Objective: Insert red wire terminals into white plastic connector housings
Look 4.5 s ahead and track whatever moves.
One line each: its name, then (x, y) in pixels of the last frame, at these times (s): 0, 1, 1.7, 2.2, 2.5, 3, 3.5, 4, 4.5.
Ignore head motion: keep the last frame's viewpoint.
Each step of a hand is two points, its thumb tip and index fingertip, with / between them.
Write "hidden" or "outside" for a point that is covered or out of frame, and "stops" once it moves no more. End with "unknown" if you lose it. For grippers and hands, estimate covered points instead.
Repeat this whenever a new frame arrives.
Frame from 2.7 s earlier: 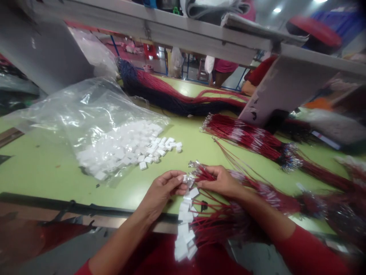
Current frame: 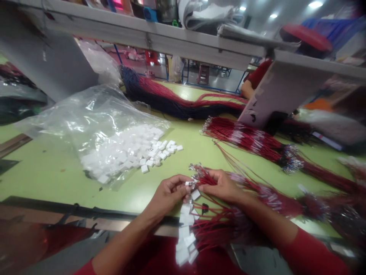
bundle of red wires with metal terminals: (205, 177) (210, 170) (206, 174) (206, 173) (208, 172) (210, 170) (212, 171) (213, 176) (209, 179)
white plastic connector housing: (180, 147) (188, 170) (192, 182) hidden hidden hidden hidden hidden hidden
white plastic connector housing: hidden hidden hidden (167, 155) (171, 158) (191, 185) (189, 181) (192, 185) (192, 190)
left hand: (193, 187)/(193, 184) (185, 172)/(190, 169) (193, 183)/(196, 182) (167, 155)/(168, 156) (175, 161)/(178, 156) (192, 185)/(194, 179) (190, 179)/(189, 176) (194, 181)/(189, 185) (196, 186)/(190, 190)
right hand: (198, 190)/(196, 183) (200, 174)/(198, 170) (198, 180)/(196, 177) (198, 177)/(197, 177) (199, 176)/(196, 172) (200, 175)/(198, 169) (201, 179)/(202, 174) (201, 186)/(203, 181) (201, 190)/(200, 185)

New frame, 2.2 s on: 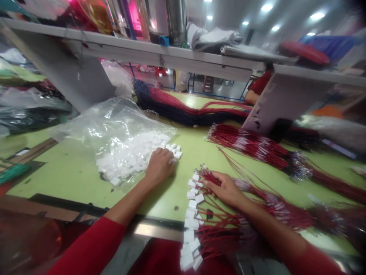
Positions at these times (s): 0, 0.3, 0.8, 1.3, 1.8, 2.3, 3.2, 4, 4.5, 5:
bundle of red wires with metal terminals: (210, 178) (212, 176) (214, 175) (216, 175) (217, 180) (213, 183) (212, 179) (212, 183) (211, 186) (211, 180)
white plastic connector housing: (173, 160) (177, 162) (195, 189) (194, 185) (196, 188) (197, 194) hidden hidden hidden hidden
white plastic connector housing: hidden hidden hidden hidden hidden hidden (161, 175) (190, 189) (191, 192) hidden
left hand: (173, 160)/(174, 161) (180, 165)/(184, 160) (197, 189)/(198, 183) (194, 183)/(193, 180) (198, 184)/(193, 189) (200, 190)/(194, 194) (170, 176)/(169, 173) (190, 189)/(186, 188) (192, 192)/(190, 190) (175, 173)/(175, 168)
right hand: (203, 181)/(202, 182) (204, 180)/(200, 176) (204, 179)/(202, 174) (205, 183)/(206, 178) (206, 190)/(208, 186) (205, 194)/(204, 190) (203, 185)/(202, 184) (202, 193)/(200, 187) (201, 197)/(199, 191) (203, 186)/(203, 187)

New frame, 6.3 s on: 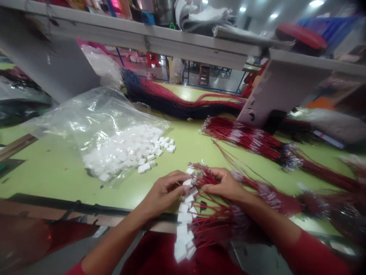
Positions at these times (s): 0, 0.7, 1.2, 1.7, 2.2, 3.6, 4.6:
white plastic connector housing: (187, 183) (188, 193) hidden hidden hidden hidden hidden
white plastic connector housing: hidden hidden (147, 160) (181, 181) (182, 186) hidden hidden
white plastic connector housing: hidden hidden hidden (147, 166) (147, 166) (150, 171) (181, 183)
left hand: (188, 186)/(195, 180) (193, 194)/(195, 194) (154, 163)/(156, 164) (183, 186)/(181, 180) (182, 187)/(183, 183) (150, 174)/(157, 169) (182, 188)/(184, 180)
right hand: (201, 189)/(198, 180) (197, 191)/(197, 187) (197, 182)/(199, 184) (198, 187)/(196, 182) (199, 191)/(197, 185) (196, 184)/(194, 182) (197, 184)/(196, 183)

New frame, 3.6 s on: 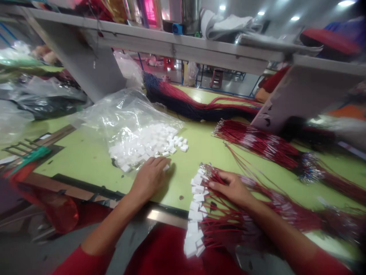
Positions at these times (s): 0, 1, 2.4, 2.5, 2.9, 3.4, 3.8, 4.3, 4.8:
white plastic connector housing: (166, 167) (196, 181) hidden hidden hidden hidden hidden hidden hidden
white plastic connector housing: hidden (158, 164) (159, 166) (160, 166) (191, 177) (200, 180) (199, 183) (203, 186) hidden
left hand: (165, 169)/(171, 165) (195, 186)/(197, 179) (158, 166)/(162, 167) (159, 167)/(162, 167) (190, 179)/(192, 174) (199, 185)/(205, 178) (199, 187)/(204, 180) (205, 190)/(206, 187) (188, 150)/(188, 139)
right hand: (209, 184)/(206, 182) (210, 183)/(208, 183) (210, 184)/(208, 180) (211, 184)/(208, 182) (211, 183)/(207, 178) (213, 182)/(211, 180) (211, 189)/(213, 187) (212, 183)/(214, 185) (212, 176)/(213, 180)

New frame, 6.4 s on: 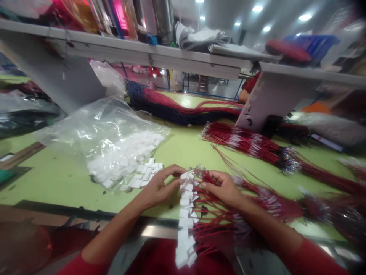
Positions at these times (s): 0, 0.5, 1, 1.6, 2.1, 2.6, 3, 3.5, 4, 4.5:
white plastic connector housing: hidden hidden hidden (180, 180) (186, 185) (189, 188) (185, 184) (186, 186) hidden hidden
left hand: (182, 179)/(187, 175) (183, 187)/(191, 183) (176, 186)/(181, 179) (179, 182)/(181, 179) (188, 187)/(194, 174) (190, 191)/(200, 182) (186, 187)/(188, 182) (186, 187)/(190, 182) (183, 185)/(187, 183) (167, 166)/(169, 166)
right hand: (200, 184)/(198, 181) (199, 188)/(199, 187) (200, 183)/(201, 185) (200, 180)/(202, 187) (201, 180)/(201, 182) (201, 179)/(201, 179) (200, 182)/(197, 179) (199, 185)/(193, 183) (199, 184)/(197, 186) (199, 183)/(201, 186)

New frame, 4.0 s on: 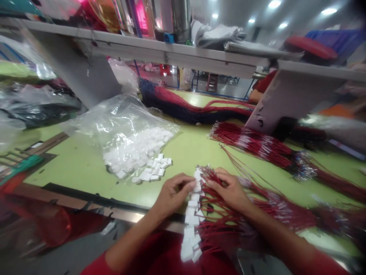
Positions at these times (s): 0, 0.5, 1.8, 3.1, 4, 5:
white plastic connector housing: (169, 161) (175, 162) (195, 182) hidden hidden hidden
left hand: (191, 182)/(194, 181) (175, 163)/(177, 163) (194, 183)/(197, 182) (182, 184)/(184, 183) (186, 190)/(190, 185) (173, 185)/(174, 178)

